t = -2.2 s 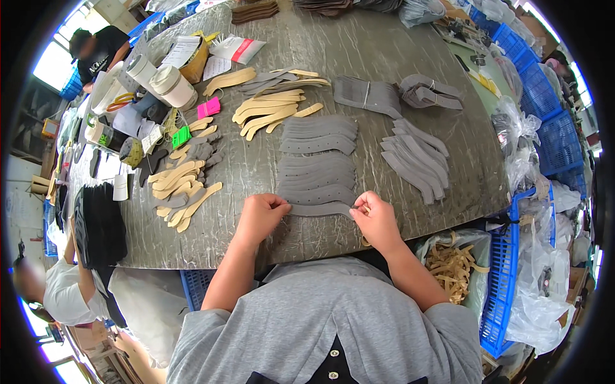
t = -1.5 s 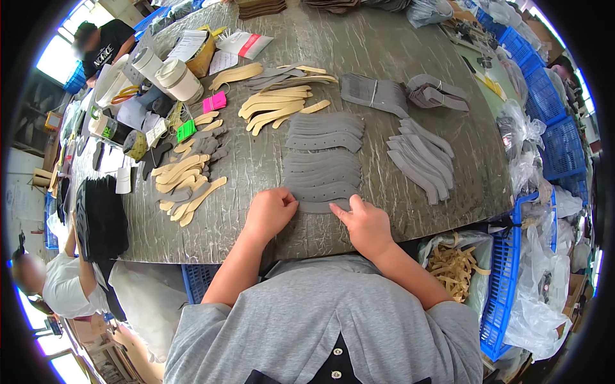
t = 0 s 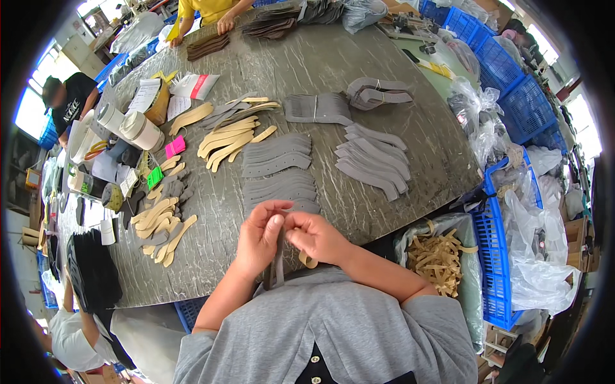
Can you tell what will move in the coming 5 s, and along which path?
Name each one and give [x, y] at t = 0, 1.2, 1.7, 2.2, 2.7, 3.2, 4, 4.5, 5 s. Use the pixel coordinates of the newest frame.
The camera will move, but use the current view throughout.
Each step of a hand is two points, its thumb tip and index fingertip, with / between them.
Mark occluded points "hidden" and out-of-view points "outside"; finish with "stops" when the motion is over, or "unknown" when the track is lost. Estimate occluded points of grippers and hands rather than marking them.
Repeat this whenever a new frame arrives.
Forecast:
gray adhesive strip: [280, 252] [282, 212] [281, 214] [275, 218] [355, 174] [366, 180] [366, 180] hidden hidden
gray perforated shoe piece: hidden [285, 209] [284, 212] [277, 216] [356, 171] [360, 179] stops
gray adhesive strip: hidden hidden hidden hidden hidden hidden [304, 251] [262, 208] [286, 234]
crumpled tan backing paper: [307, 259] [322, 202] [320, 202] [350, 225] [373, 180] [300, 236] [313, 253] [375, 199] [351, 224]
bunch of paper-backed strips: [268, 274] hidden [248, 274] [252, 275] [261, 280] hidden hidden hidden hidden
left hand: [286, 222]/[286, 204] [255, 221]/[251, 219] [257, 221]/[253, 221] [259, 221]/[260, 217] [285, 220]/[277, 197] [314, 255]/[300, 197] [288, 232]/[294, 219] [236, 224]/[235, 222] [264, 252]/[271, 245]
right hand: [286, 235]/[289, 238] [315, 205]/[321, 202] [315, 207]/[319, 202] [301, 218]/[296, 212] [370, 181]/[367, 176] [287, 252]/[286, 240] [297, 221]/[291, 224] [377, 166]/[380, 163] [303, 238]/[304, 234]

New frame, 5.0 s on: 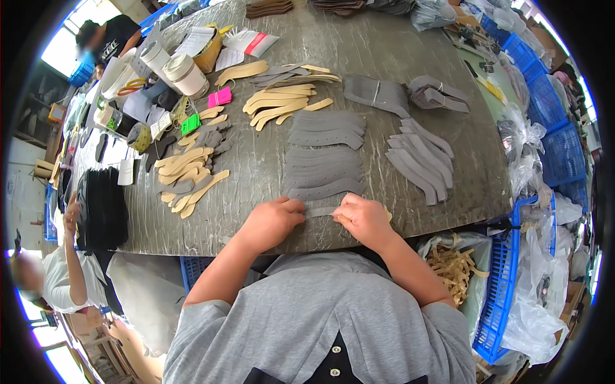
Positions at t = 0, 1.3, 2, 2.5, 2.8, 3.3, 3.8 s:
gray adhesive strip: [320, 211] [336, 215] [329, 190] [326, 191] [324, 192] [332, 192] hidden
gray perforated shoe piece: [322, 193] [322, 193] [322, 193] [322, 193] [323, 186] [332, 189] [421, 172]
left hand: [292, 224]/[301, 219] [299, 220]/[300, 216] [297, 193]/[293, 194] [295, 193]/[292, 195] [295, 194]/[293, 193] [299, 195]/[294, 196] [312, 186]/[310, 175]
right hand: [337, 219]/[338, 215] [440, 247]/[442, 251] [358, 181]/[363, 182] [355, 184]/[362, 177] [352, 187]/[364, 180] [357, 189]/[362, 180] [408, 182]/[410, 175]

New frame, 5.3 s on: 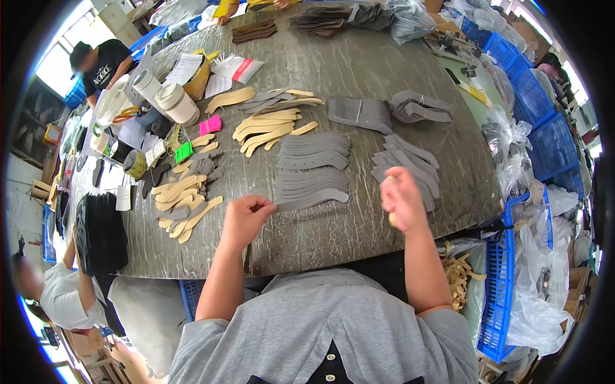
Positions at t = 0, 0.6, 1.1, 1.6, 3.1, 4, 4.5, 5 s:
gray perforated shoe piece: hidden [314, 196] [309, 197] [322, 202] hidden [403, 198] stops
gray adhesive strip: hidden hidden hidden hidden [342, 190] [325, 219] [318, 219] [317, 220]
crumpled tan backing paper: [393, 219] [359, 189] [381, 213] hidden [363, 225] hidden hidden hidden
bunch of paper-backed strips: [247, 259] [261, 256] hidden hidden [279, 237] [263, 272] stops
left hand: [273, 207]/[270, 208] [283, 204]/[278, 203] [285, 202]/[280, 202] [299, 205]/[295, 192] [306, 189]/[305, 186] [290, 219]/[288, 219] [285, 222]/[283, 221] [286, 222]/[283, 221]
right hand: [388, 181]/[388, 176] [345, 194]/[348, 189] [342, 201]/[332, 193] [343, 204]/[342, 199] [377, 195]/[378, 191] [360, 226]/[365, 219] [348, 216]/[353, 214] [349, 218]/[353, 215]

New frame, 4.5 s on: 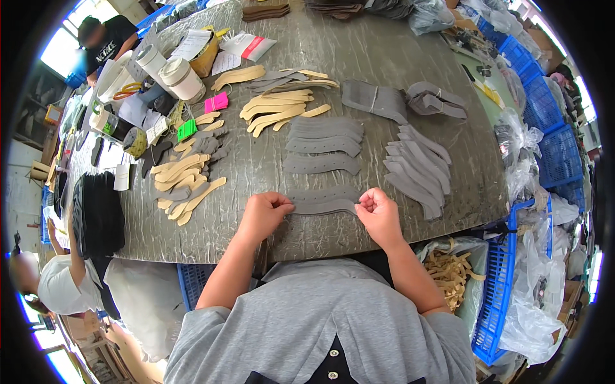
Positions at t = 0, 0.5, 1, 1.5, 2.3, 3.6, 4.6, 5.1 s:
gray adhesive strip: [325, 206] [324, 207] [328, 206] [348, 215] hidden hidden hidden hidden
gray perforated shoe piece: [325, 203] [325, 203] [328, 203] [348, 212] [424, 199] hidden hidden hidden
gray adhesive strip: hidden hidden hidden hidden hidden [328, 200] [323, 202] [315, 207]
bunch of paper-backed strips: [262, 257] [263, 259] [275, 257] [288, 255] hidden hidden hidden hidden
left hand: [290, 207]/[288, 206] [291, 208]/[288, 207] [293, 205]/[289, 203] [325, 206]/[328, 189] [356, 248]/[353, 186] [286, 199]/[285, 199] [291, 204]/[287, 203] [298, 204]/[296, 202]
right hand: [357, 206]/[362, 203] [357, 207]/[361, 205] [368, 205]/[374, 197] [370, 210]/[375, 209] [323, 236]/[325, 226] [374, 200]/[379, 191] [355, 201]/[357, 194] [330, 213]/[327, 202]

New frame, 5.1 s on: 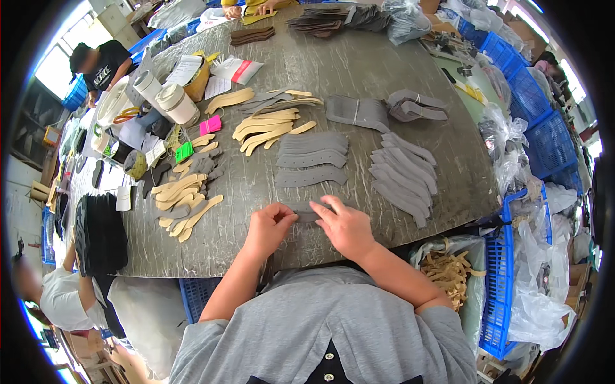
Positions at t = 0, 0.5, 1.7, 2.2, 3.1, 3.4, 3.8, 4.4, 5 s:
gray perforated shoe piece: [307, 214] [342, 213] [403, 202] [403, 202] [403, 202] [403, 202] [403, 202] hidden hidden
gray adhesive strip: hidden hidden [328, 243] [311, 206] [315, 206] [313, 207] [314, 209] [401, 182] hidden
gray perforated shoe piece: hidden hidden hidden [314, 202] [314, 202] [313, 203] [314, 206] [403, 179] [415, 183]
crumpled tan backing paper: hidden hidden [342, 243] [402, 206] [354, 201] [373, 203] [403, 206] [441, 209] [396, 223]
bunch of paper-backed strips: hidden hidden hidden [245, 264] hidden hidden hidden [279, 261] hidden
left hand: [291, 216]/[289, 214] [324, 220]/[318, 193] [324, 215]/[328, 199] [270, 207]/[268, 211] [284, 208]/[280, 209] [285, 208]/[280, 208] [290, 212]/[287, 210] [308, 205]/[309, 201] [343, 244]/[336, 198]
right hand: [322, 222]/[318, 211] [349, 218]/[345, 212] [333, 214]/[330, 213] [417, 182]/[418, 179] [346, 202]/[351, 195] [343, 208]/[337, 199] [338, 212]/[336, 204] [410, 192]/[409, 185] [312, 238]/[312, 231]

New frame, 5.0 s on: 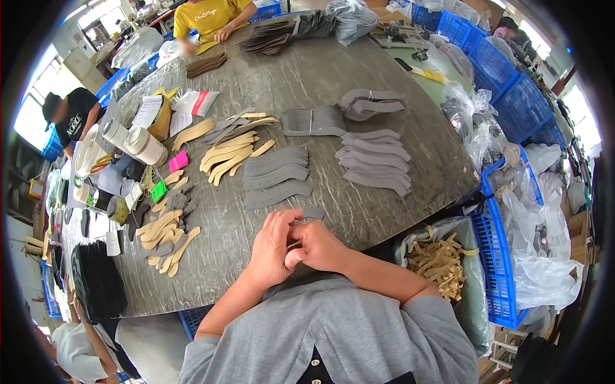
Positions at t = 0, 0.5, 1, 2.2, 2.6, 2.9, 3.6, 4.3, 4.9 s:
gray adhesive strip: hidden [289, 250] [279, 220] [289, 219] [285, 221] [284, 231] [378, 189] stops
gray perforated shoe piece: [312, 213] [312, 213] [312, 213] [312, 213] [283, 219] [283, 229] [378, 186] stops
crumpled tan backing paper: [368, 223] [313, 248] [376, 194] [328, 207] [360, 216] [343, 217] [310, 177] hidden hidden
bunch of paper-backed strips: hidden hidden [232, 286] [249, 277] [252, 281] [253, 284] [258, 292] hidden hidden
fanned stack of gray shoe pieces: [276, 168] [276, 168] [276, 168] [276, 168] [276, 168] [276, 168] [267, 176] [279, 189] [279, 189]
left hand: [309, 255]/[299, 212] [282, 220]/[285, 210] [245, 230]/[243, 233] [264, 225]/[261, 225] [265, 223]/[261, 223] [275, 224]/[271, 221] [261, 239]/[276, 239] [309, 266]/[279, 202] [293, 267]/[284, 203]
right hand: [285, 253]/[284, 247] [296, 228]/[293, 229] [384, 168]/[388, 166] [322, 211]/[326, 204] [318, 223]/[307, 215] [308, 225]/[299, 219] [262, 190]/[264, 164] [284, 247]/[284, 246] [281, 247]/[279, 248]

